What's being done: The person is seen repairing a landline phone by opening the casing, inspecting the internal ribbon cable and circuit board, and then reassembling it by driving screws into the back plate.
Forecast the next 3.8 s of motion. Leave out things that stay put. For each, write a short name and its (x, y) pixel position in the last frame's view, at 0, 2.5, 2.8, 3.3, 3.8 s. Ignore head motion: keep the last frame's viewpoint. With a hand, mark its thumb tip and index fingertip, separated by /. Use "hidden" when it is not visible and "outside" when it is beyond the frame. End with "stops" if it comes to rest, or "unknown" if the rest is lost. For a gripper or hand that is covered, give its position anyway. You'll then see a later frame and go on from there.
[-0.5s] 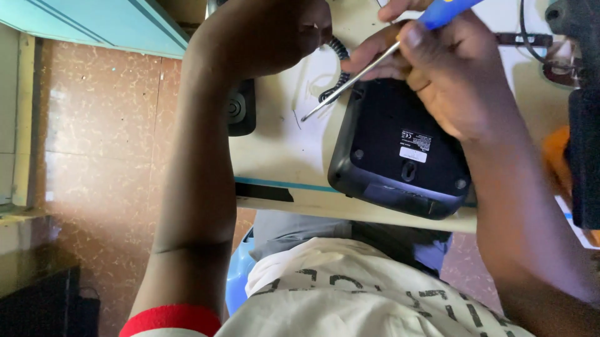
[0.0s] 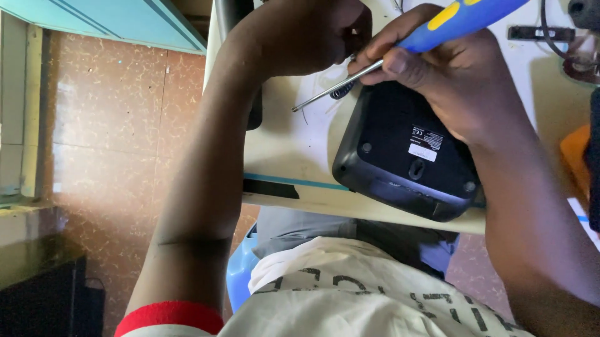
blue and yellow screwdriver: (398, 52) (588, 27) (571, 17) (554, 20) (559, 13)
left hand: (346, 39)/(355, 38) (439, 113)/(464, 81) (424, 102)/(437, 75) stops
right hand: (385, 59)/(368, 50) outside outside outside outside

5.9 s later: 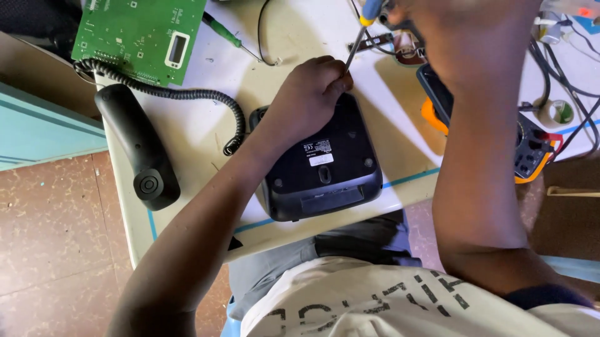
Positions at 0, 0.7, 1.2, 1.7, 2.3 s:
blue and yellow screwdriver: (365, 24) (368, 26) (364, 32) (388, 7) (334, 11)
left hand: (342, 80)/(346, 90) (332, 85)/(349, 88) (342, 87)/(345, 80) (254, 66)/(255, 63) (265, 60)/(261, 62)
right hand: (400, 7)/(407, 11) (350, 34)/(344, 17) (335, 54)/(348, 43) (367, 25)/(362, 25) outside

